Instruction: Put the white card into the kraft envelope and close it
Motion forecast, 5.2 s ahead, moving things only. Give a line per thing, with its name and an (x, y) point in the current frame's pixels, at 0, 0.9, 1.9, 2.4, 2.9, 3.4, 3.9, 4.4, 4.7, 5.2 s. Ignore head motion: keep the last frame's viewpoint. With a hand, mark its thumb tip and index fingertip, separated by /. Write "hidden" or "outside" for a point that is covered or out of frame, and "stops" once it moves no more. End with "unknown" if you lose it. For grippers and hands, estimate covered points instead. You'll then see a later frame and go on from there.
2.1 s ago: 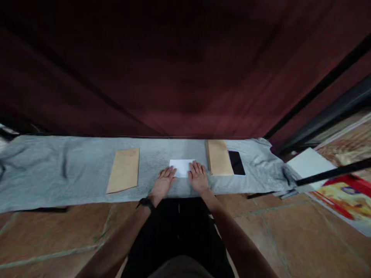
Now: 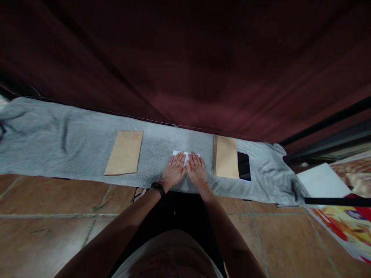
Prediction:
white card: (186, 159) (186, 159) (186, 159) (185, 162) (188, 161) (193, 161) (193, 161) (195, 162) stops
kraft envelope: (125, 153) (125, 153) (125, 153) (125, 153) (133, 153) (151, 152) (153, 151) (154, 151) stops
left hand: (185, 168)/(185, 156) (180, 170)/(179, 158) (180, 170)/(179, 160) (147, 165)/(141, 154) (127, 161)/(118, 156) (156, 170)/(154, 163) (159, 169)/(170, 146) (159, 168)/(172, 147) stops
right hand: (187, 164)/(189, 155) (192, 171)/(193, 160) (195, 170)/(198, 162) (193, 168)/(201, 162) (199, 167)/(198, 168) (203, 168)/(202, 170) (204, 169)/(202, 168) (205, 170)/(203, 167) (206, 170)/(204, 168) (206, 171)/(206, 165)

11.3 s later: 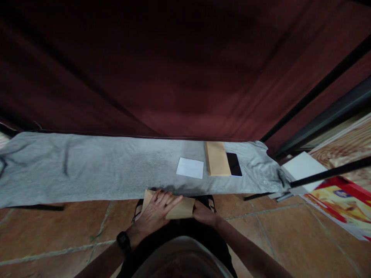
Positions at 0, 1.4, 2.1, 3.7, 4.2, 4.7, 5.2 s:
white card: (190, 168) (193, 168) (188, 182) hidden hidden hidden hidden
kraft envelope: (168, 206) (152, 188) (155, 191) (170, 172) (177, 165) stops
left hand: (167, 214)/(180, 197) (157, 195)/(152, 175) (159, 197)/(159, 178) (174, 182)/(173, 180) (178, 177)/(176, 173) (173, 173)/(169, 163) (174, 183)/(178, 176)

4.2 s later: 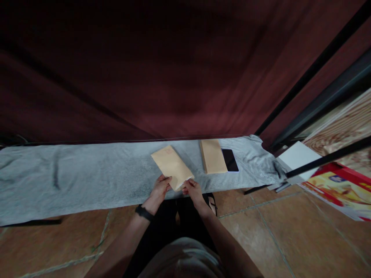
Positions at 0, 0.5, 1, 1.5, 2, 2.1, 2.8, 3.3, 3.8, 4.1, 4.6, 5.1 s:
left hand: (173, 178)/(172, 175) (168, 176)/(163, 166) (171, 185)/(174, 178) (165, 187)/(176, 181) (172, 187)/(176, 181) (171, 186)/(175, 181) (175, 193)/(178, 184) (175, 178)/(176, 169) (178, 157)/(180, 151) (179, 168)/(182, 161) (179, 192)/(179, 178) (174, 199)/(172, 183)
right hand: (184, 181)/(184, 186) (189, 184)/(186, 181) (184, 184)/(180, 176) (184, 182)/(181, 180) (184, 184)/(181, 180) (184, 182)/(182, 180) (176, 184)/(175, 179) (177, 193)/(177, 180) (178, 192)/(177, 179) (177, 192)/(177, 179) (178, 191)/(177, 180) (183, 189)/(184, 177)

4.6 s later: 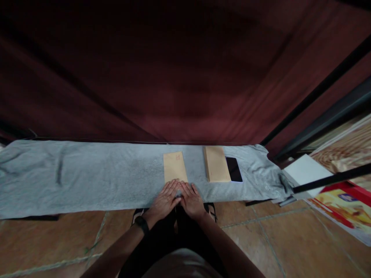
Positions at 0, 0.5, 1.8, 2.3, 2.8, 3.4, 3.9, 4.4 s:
kraft envelope: (175, 171) (175, 171) (191, 166) (184, 173) stops
left hand: (180, 199)/(181, 184) (174, 207)/(173, 189) (185, 184)/(181, 177) (182, 188)/(179, 186) (181, 179)/(182, 171) (191, 166)/(194, 158) (191, 176)/(195, 168) (189, 189)/(194, 180)
right hand: (180, 198)/(179, 186) (185, 197)/(186, 184) (188, 182)/(187, 185) (187, 191)/(182, 196) (185, 201)/(186, 187) (186, 199)/(186, 186) (186, 199)/(185, 186) (192, 197)/(186, 191)

